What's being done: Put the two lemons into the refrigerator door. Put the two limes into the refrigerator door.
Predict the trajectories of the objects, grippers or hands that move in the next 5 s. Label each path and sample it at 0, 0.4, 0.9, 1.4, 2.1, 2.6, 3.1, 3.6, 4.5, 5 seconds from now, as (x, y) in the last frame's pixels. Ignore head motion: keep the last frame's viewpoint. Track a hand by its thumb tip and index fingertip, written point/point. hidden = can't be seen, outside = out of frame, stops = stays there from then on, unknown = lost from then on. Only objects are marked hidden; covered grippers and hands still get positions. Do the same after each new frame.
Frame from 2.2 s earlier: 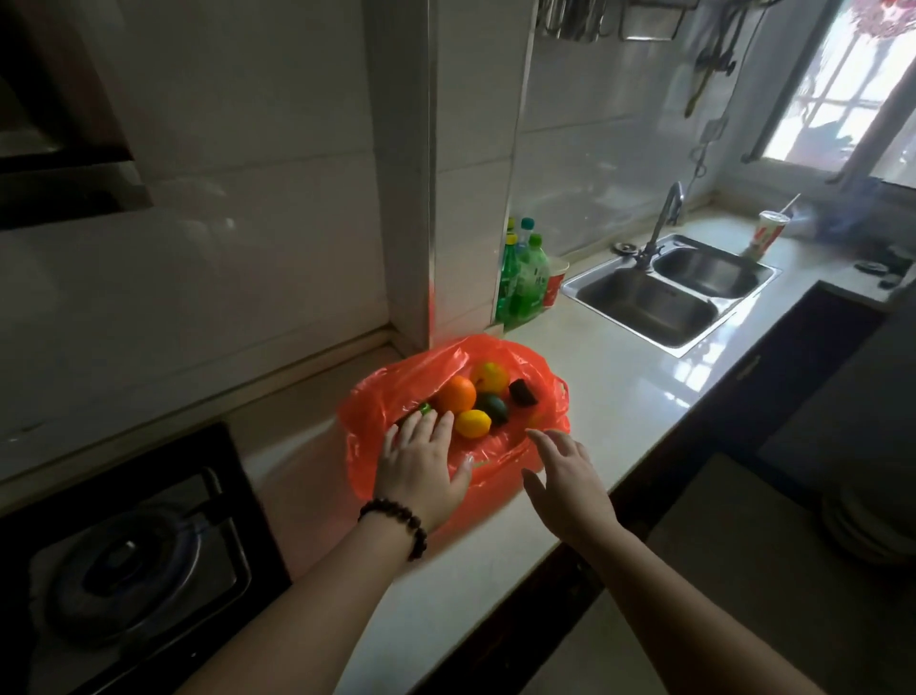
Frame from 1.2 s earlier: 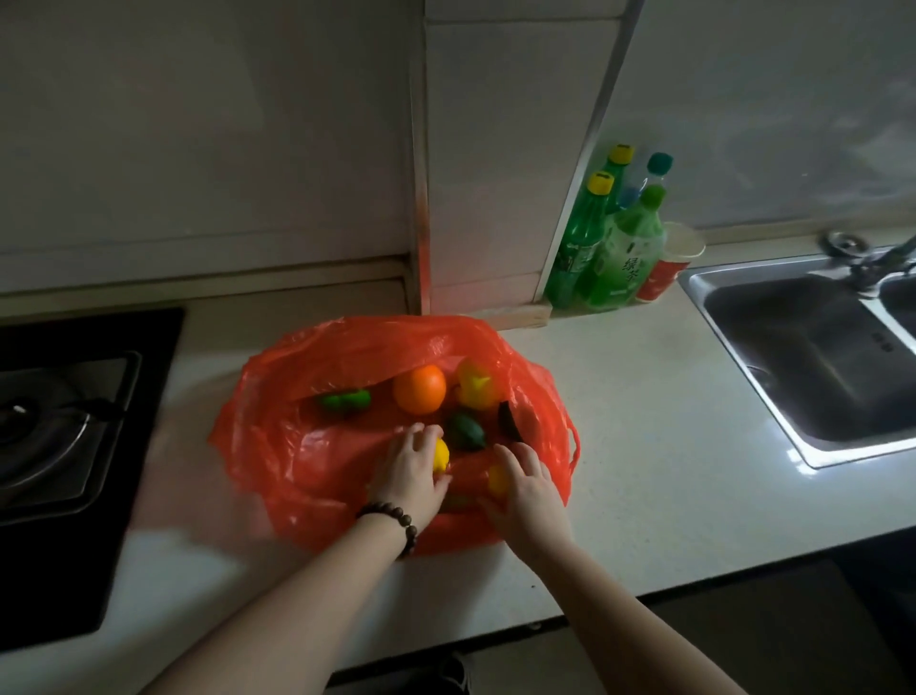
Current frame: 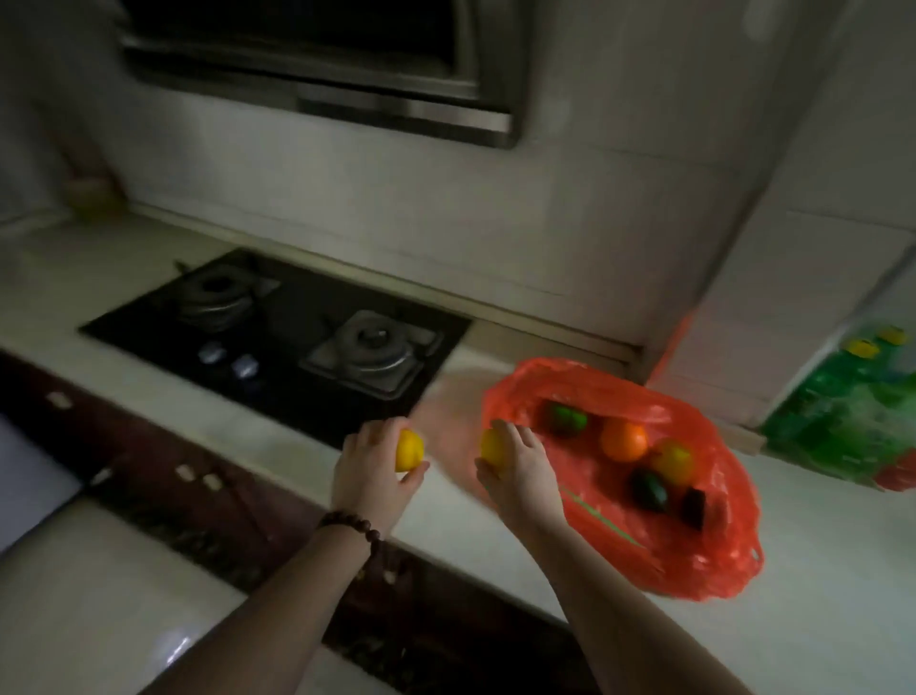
yellow lemon: (408, 449) (35, 588) outside outside outside outside outside outside outside outside
yellow lemon: (494, 447) (169, 521) outside outside outside outside outside outside outside outside
left hand: (427, 467)/(410, 428) (63, 589)/(11, 553) outside outside outside outside outside outside outside outside
right hand: (479, 465)/(489, 422) (166, 531)/(168, 471) outside outside outside outside outside outside outside outside

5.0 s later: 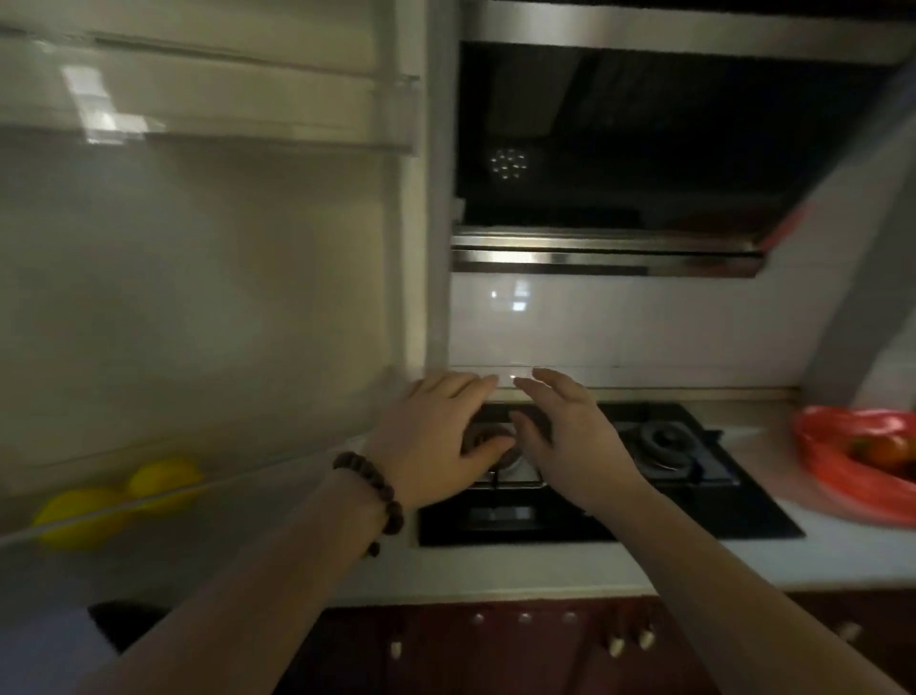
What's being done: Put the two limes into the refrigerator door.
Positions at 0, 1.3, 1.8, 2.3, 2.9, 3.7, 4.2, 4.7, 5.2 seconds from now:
dark green lime: hidden outside outside outside outside (912, 456) (894, 445) outside outside
left hand: (516, 431)/(504, 365) outside outside outside outside outside/(908, 436) outside/(901, 425) outside outside
right hand: (512, 411)/(514, 368) outside outside outside outside outside outside outside outside

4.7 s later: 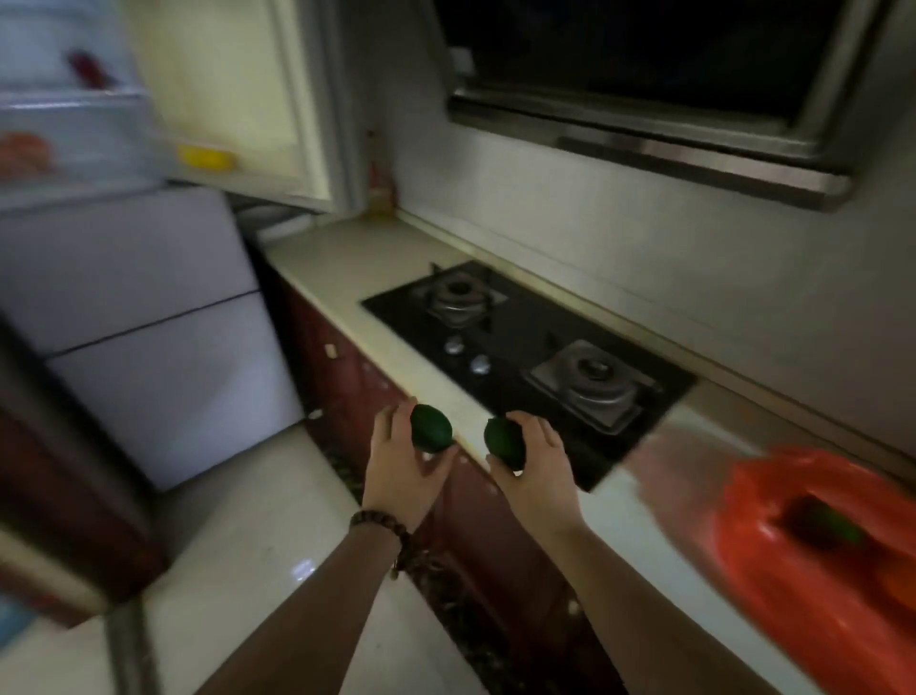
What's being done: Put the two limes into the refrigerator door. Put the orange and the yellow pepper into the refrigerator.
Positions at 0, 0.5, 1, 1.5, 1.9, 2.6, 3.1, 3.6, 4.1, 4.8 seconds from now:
dark green lime: (429, 427) (156, 386) (183, 253) (172, 139) (175, 103) (232, 156) stops
dark green lime: (504, 440) (262, 370) (264, 256) (234, 156) (220, 115) (245, 156) (247, 167) stops
left hand: (454, 447)/(417, 398) (190, 394)/(129, 361) (207, 261)/(164, 236) (193, 150)/(160, 124) (188, 119)/(180, 89) (227, 164)/(250, 152) (230, 132)/(244, 126) (269, 160)/(286, 131) (379, 308)/(411, 269) (573, 596)/(635, 548)
right hand: (490, 454)/(505, 412) (248, 387)/(256, 343) (254, 268)/(261, 240) (228, 171)/(234, 144) (216, 130)/(223, 108) (243, 159)/(251, 154) (243, 133)/(255, 126) (297, 170)/(313, 158) (411, 348)/(447, 335) outside

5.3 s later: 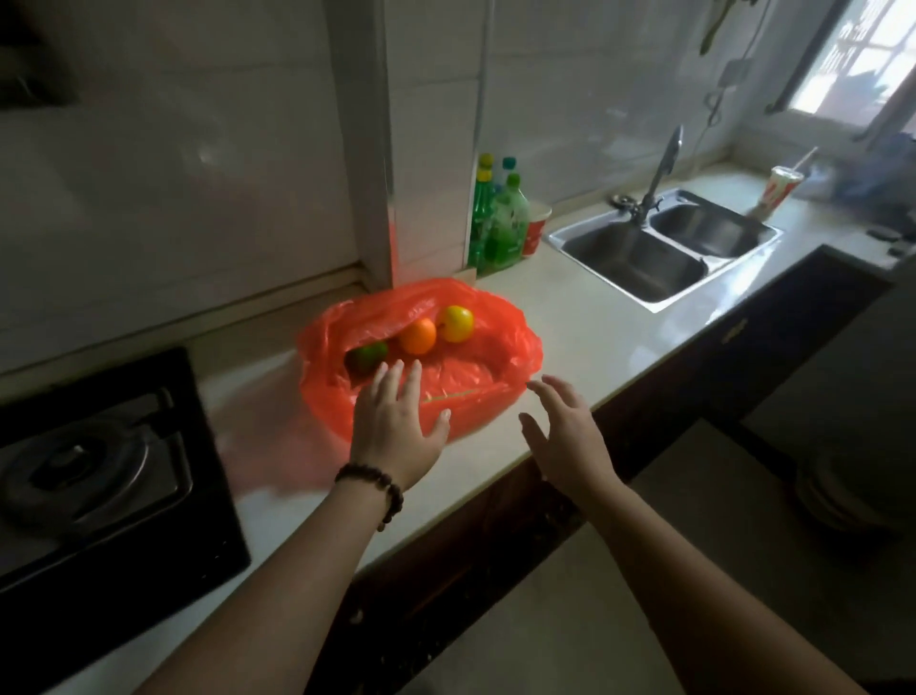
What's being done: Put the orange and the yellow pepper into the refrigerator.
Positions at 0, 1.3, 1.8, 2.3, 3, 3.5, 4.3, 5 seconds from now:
orange: (417, 335) (417, 335) (422, 332) (410, 319) outside hidden hidden hidden
yellow apple-shaped pepper: (455, 324) (455, 324) (451, 320) (440, 298) outside hidden hidden hidden
left hand: (446, 406)/(414, 358) (441, 337)/(420, 306) (428, 343)/(415, 301) (436, 320)/(395, 290) outside unknown
right hand: (521, 415)/(527, 379) (451, 318)/(435, 295) (452, 331)/(434, 293) (442, 318)/(425, 274) outside unknown

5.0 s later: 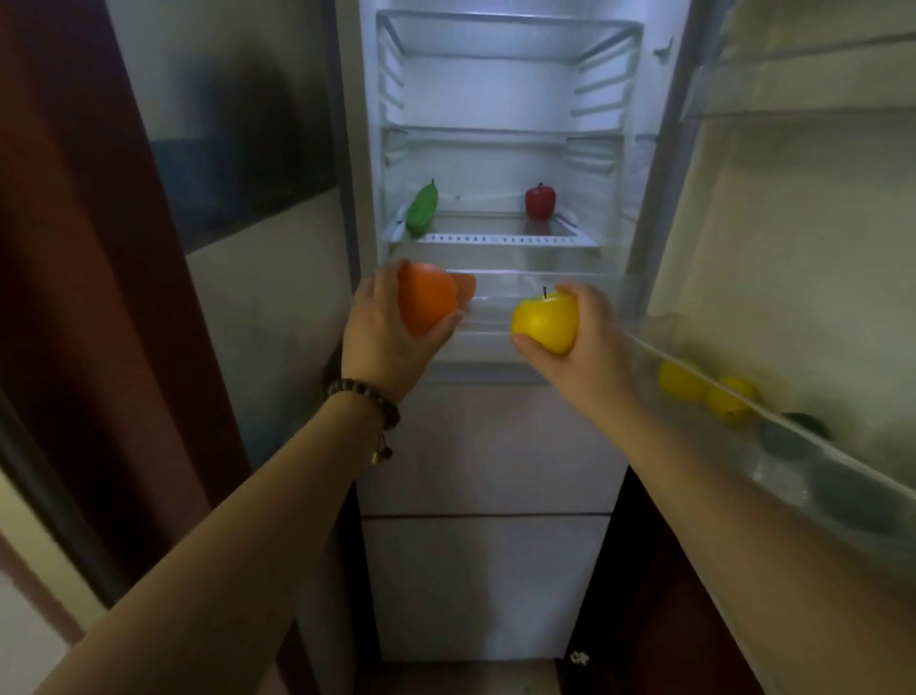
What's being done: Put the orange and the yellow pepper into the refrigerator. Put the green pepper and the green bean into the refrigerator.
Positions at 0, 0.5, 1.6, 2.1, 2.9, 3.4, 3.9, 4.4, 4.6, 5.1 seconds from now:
orange: (425, 298) (438, 223) (498, 297) (505, 287) (512, 291) (512, 291) (512, 291) (512, 291) (512, 291) hidden
yellow apple-shaped pepper: (545, 322) (520, 219) (538, 291) (540, 298) (544, 294) (544, 294) (544, 294) (544, 294) (544, 294) hidden
left hand: (459, 315)/(409, 260) (456, 227)/(426, 195) (496, 293)/(494, 270) (511, 277)/(517, 263) (494, 306)/(516, 279) (485, 261)/(489, 234) (480, 265)/(467, 222) (553, 407)/(536, 340) (669, 483)/(649, 396) unknown
right hand: (513, 340)/(554, 289) (499, 224)/(526, 190) (537, 292)/(534, 272) (536, 299)/(545, 265) (562, 314)/(543, 288) (516, 265)/(511, 247) (498, 254)/(510, 227) (577, 384)/(596, 339) (695, 459)/(720, 412) unknown

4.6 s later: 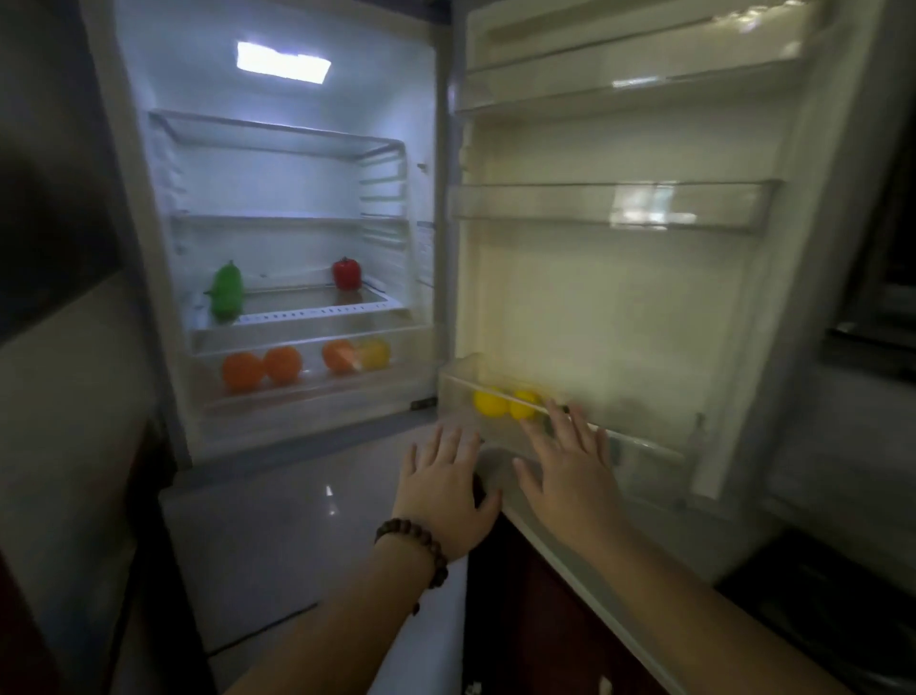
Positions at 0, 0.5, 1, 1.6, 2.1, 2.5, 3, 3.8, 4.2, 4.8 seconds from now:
left hand: (503, 477)/(475, 418) outside unknown
right hand: (514, 453)/(520, 416) outside unknown

